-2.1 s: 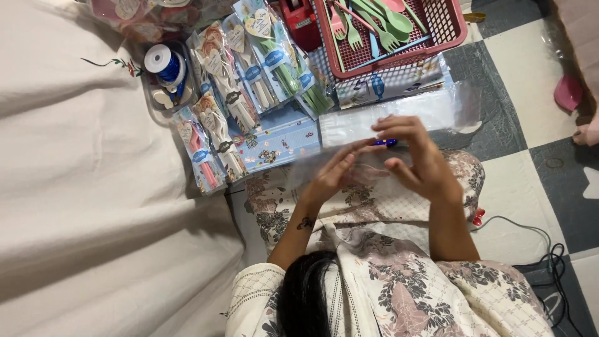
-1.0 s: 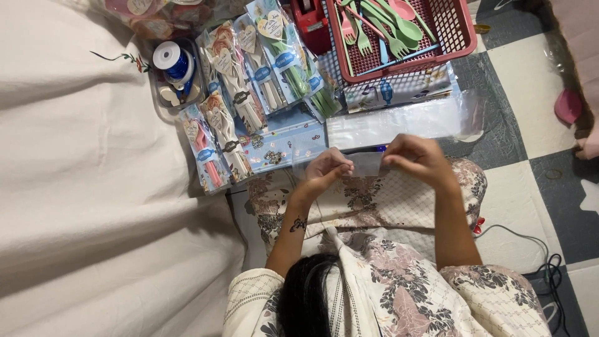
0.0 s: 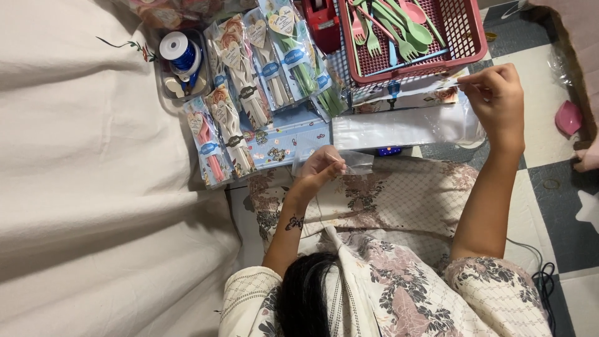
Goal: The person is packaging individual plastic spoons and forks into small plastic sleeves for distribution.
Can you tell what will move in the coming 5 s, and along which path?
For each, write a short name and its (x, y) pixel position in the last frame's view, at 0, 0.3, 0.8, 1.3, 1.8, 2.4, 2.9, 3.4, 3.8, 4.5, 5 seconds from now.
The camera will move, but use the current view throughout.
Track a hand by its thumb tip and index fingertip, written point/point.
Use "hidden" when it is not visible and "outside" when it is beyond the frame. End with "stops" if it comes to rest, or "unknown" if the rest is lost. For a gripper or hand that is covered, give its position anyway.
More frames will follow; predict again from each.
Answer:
clear plastic sleeve: (333, 163) (327, 157) (329, 147) (328, 143) (334, 151) (351, 154) (345, 154) (335, 170) (311, 160) (304, 146) (324, 137)
floral backing card with blue label: (407, 88) (427, 96) (463, 137) (437, 154) (408, 152) (353, 153) (339, 153) (325, 168) (297, 159) (289, 147) (312, 136)
green plastic spoon: (413, 27) (413, 27) (413, 27) (413, 27) (413, 27) (413, 27) (413, 27) (413, 27) (422, 20) (474, 7) (463, 140)
left hand: (341, 166)/(338, 167) (333, 157)/(333, 157) (331, 146)/(330, 148) (336, 144)/(337, 143) (360, 158)/(359, 146) (381, 172)/(377, 174) (386, 173)/(381, 188) (312, 162)/(327, 163) (276, 168)/(291, 164) (273, 158)/(281, 142) (300, 146)/(295, 116)
right hand: (463, 85)/(466, 82) (488, 105)/(496, 102) (513, 167)/(529, 172) (493, 180)/(503, 178) (468, 172)/(474, 164) (413, 179)/(413, 173) (388, 177)/(390, 161) (387, 176)/(390, 175) (434, 39)/(442, 28) (510, 13)/(503, 3) (500, 143)/(491, 131)

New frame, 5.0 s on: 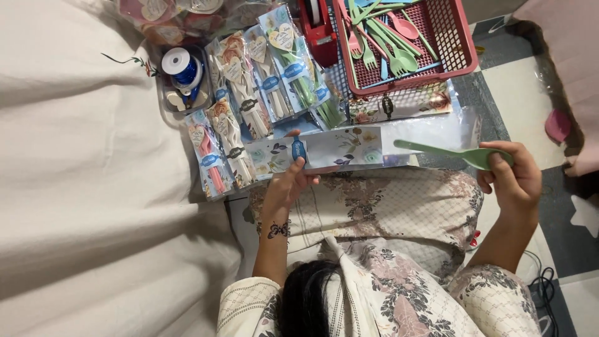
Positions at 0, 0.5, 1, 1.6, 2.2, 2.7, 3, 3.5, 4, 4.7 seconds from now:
clear plastic sleeve: (328, 151) (338, 152) (344, 152) (336, 151) (358, 153) (378, 167) (374, 164) (373, 155) (370, 155) (349, 152)
floral backing card with blue label: (316, 151) (328, 152) (334, 152) (326, 151) (346, 153) (367, 167) (365, 164) (362, 154) (358, 155) (344, 152)
green plastic spoon: (461, 154) (474, 156) (466, 157) (472, 156) (438, 165) (407, 167) (388, 163) (383, 157) (372, 160) (342, 157)
left hand: (304, 160)/(298, 130) (316, 162)/(320, 154) (325, 161)/(320, 130) (318, 160)/(311, 130) (335, 166)/(337, 156) (363, 182)/(361, 153) (360, 175)/(355, 150) (329, 150)/(344, 134) (326, 149)/(339, 134) (315, 148)/(326, 134)
right hand: (495, 157)/(487, 147) (513, 164)/(504, 155) (504, 164)/(495, 155) (508, 160)/(500, 153) (477, 165)/(479, 161) (449, 161)/(454, 158) (438, 164)/(435, 156) (453, 165)/(424, 140) (444, 170)/(411, 154) (410, 163)/(387, 155)

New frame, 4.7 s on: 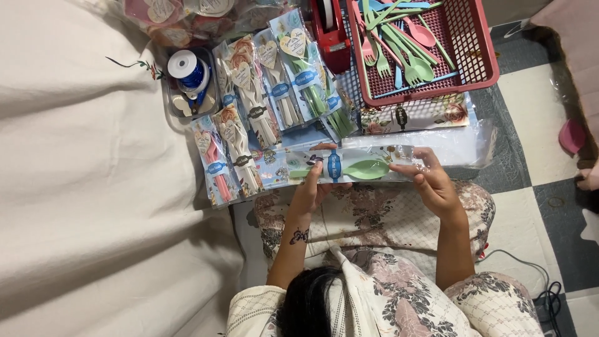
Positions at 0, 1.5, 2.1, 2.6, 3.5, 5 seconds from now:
clear plastic sleeve: (354, 165) (337, 173) (334, 174) (330, 164) (315, 174) (311, 159)
floral backing card with blue label: (348, 165) (326, 173) (323, 173) (316, 164) (303, 175) (297, 160)
green plastic spoon: (346, 170) (323, 178) (319, 178) (313, 170) (300, 180) (294, 167)
green plastic fork: hidden (404, 64) (404, 64) (404, 64) (403, 60) (422, 14)
pair of green chopsticks: hidden (406, 36) (432, 26) (492, 159) hidden hidden
left hand: (319, 161)/(330, 145) (298, 169)/(308, 152) (293, 171)/(305, 153) (287, 166)/(296, 146) (275, 175)/(285, 157) (263, 165)/(274, 144)
right hand: (417, 177)/(392, 167) (422, 56)/(436, 39) (451, 45)/(463, 50) (482, 174)/(476, 166) (415, 62)/(414, 55) (435, 43)/(422, 38)

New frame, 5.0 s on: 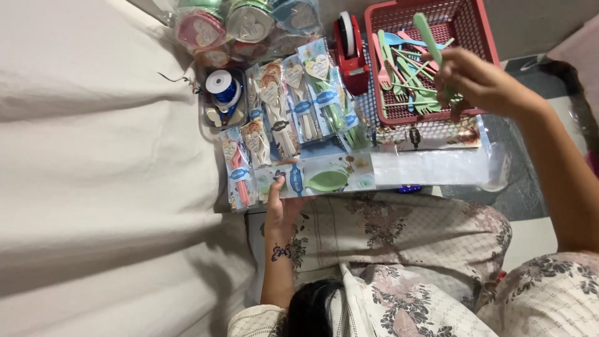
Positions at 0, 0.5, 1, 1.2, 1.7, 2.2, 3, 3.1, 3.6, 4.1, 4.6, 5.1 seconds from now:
clear plastic sleeve: (328, 175) (339, 177) (350, 185) (359, 188) (365, 189) (385, 199) (363, 217) (359, 218) (328, 209) (329, 206) (326, 184) (349, 187)
floral backing card with blue label: (314, 175) (327, 178) (341, 184) (349, 187) (353, 187) (377, 199) (357, 216) (354, 217) (317, 209) (317, 206) (315, 184) (334, 186)
green plastic spoon: (311, 182) (324, 183) (340, 190) (350, 193) (354, 193) (377, 205) (357, 220) (355, 220) (313, 212) (313, 209) (312, 188) (332, 190)
green plastic fork: (434, 51) (495, 230) (490, 188) (464, 199) (447, 196) (407, 202) (361, 220) (359, 220) (317, 213) (316, 210) (315, 189) (336, 191)
pair of green chopsticks: hidden hidden hidden hidden hidden hidden hidden hidden (408, 96) (409, 97) (503, 130) (455, 197)
left hand: (283, 179)/(294, 160) (297, 176)/(307, 157) (312, 183)/(321, 163) (324, 186)/(331, 167) (329, 187)/(337, 170) (355, 202)/(365, 184) (353, 216)/(360, 207) (354, 218)/(361, 209) (295, 204)/(300, 191) (295, 201)/(302, 189) (290, 182)/(297, 169) (309, 180)/(315, 167)
right hand: (446, 76)/(434, 71) (521, 191)/(526, 181) (531, 184)/(533, 175) (504, 187)/(511, 170) (479, 203)/(482, 192) (451, 201)/(456, 196) (395, 226)/(418, 209) (388, 230)/(401, 209) (437, 111)/(435, 102) (435, 104)/(432, 99) (479, 140)/(469, 129) (485, 215)/(475, 200)

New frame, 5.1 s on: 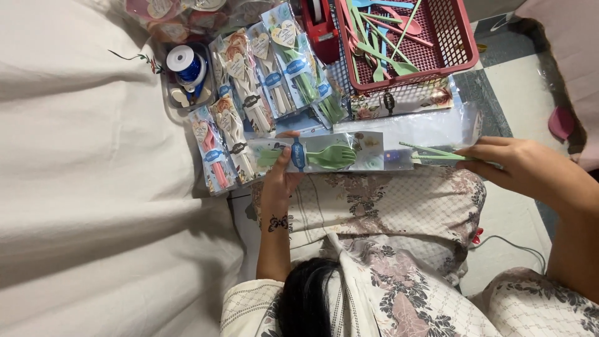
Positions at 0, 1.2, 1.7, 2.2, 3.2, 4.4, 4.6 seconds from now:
clear plastic sleeve: (331, 153) (364, 158) (375, 164) (380, 165) (357, 156) (239, 215) (239, 213)
floral backing card with blue label: (316, 153) (349, 158) (361, 164) (375, 165) (344, 157) (229, 220) (230, 218)
green plastic spoon: (314, 157) (346, 163) (359, 170) (375, 169) (340, 160) (227, 225) (228, 222)
green plastic fork: (318, 157) (350, 163) (363, 170) (378, 169) (344, 160) (230, 224) (231, 221)
pair of green chopsticks: (440, 154) (432, 149) (415, 156) (383, 158) (352, 148) (218, 217) (217, 216)
left hand: (289, 149)/(295, 135) (324, 152)/(330, 137) (339, 164)/(345, 146) (363, 170)/(366, 151) (322, 161)/(326, 143) (205, 229)/(209, 210) (204, 227)/(211, 209)
right hand: (470, 169)/(460, 156) (452, 155)/(440, 133) (456, 162)/(457, 149) (452, 132)/(428, 119) (465, 163)/(433, 149) (189, 95)/(188, 93) (188, 102)/(198, 93)

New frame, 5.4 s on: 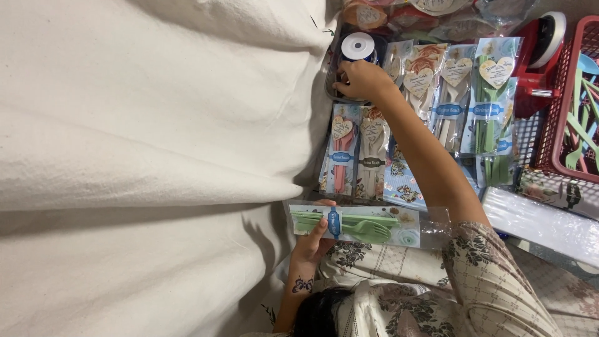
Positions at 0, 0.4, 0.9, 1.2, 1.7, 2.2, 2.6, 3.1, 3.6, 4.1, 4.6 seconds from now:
clear plastic sleeve: (365, 225) (364, 226) (368, 226) (367, 229) (377, 204) (472, 209) (515, 217) (508, 218) (510, 215) (507, 217) (509, 222)
floral backing card with blue label: (354, 225) (353, 226) (356, 226) (355, 229) (368, 203) (459, 205) (502, 211) (495, 212) (497, 211) (494, 212) (495, 217)
green plastic spoon: (349, 229) (349, 230) (351, 230) (351, 233) (366, 207) (455, 208) (497, 212) (491, 213) (492, 213) (486, 213) (488, 218)
green plastic fork: (353, 229) (353, 230) (355, 230) (354, 233) (370, 208) (460, 210) (501, 214) (495, 215) (496, 214) (491, 214) (492, 219)
pair of green chopsticks: (344, 219) (344, 219) (347, 218) (347, 221) (362, 197) (452, 197) (495, 203) (489, 203) (490, 203) (490, 204) (491, 209)
heart-shaped paper tag: hidden (342, 77) (351, 77) (348, 73) (422, 78) (570, 225) (556, 233) (549, 235) (549, 230) (535, 230) (534, 229)
left hand: (327, 221)/(331, 204) (328, 223)/(331, 206) (330, 222)/(334, 204) (330, 225)/(334, 207) (343, 206)/(347, 185) (439, 207)/(437, 182) (484, 206)/(486, 186) (489, 214)/(494, 194) (496, 216)/(492, 193) (484, 220)/(486, 197) (488, 222)/(488, 199)
right hand: (338, 86)/(343, 71) (351, 79)/(356, 75) (360, 75)/(357, 68) (359, 72)/(365, 66) (436, 90)/(441, 79) (592, 238)/(591, 228) (595, 253)/(569, 244) (561, 243)/(556, 237) (565, 239)/(572, 228) (562, 247)/(559, 235) (554, 242)/(558, 235)

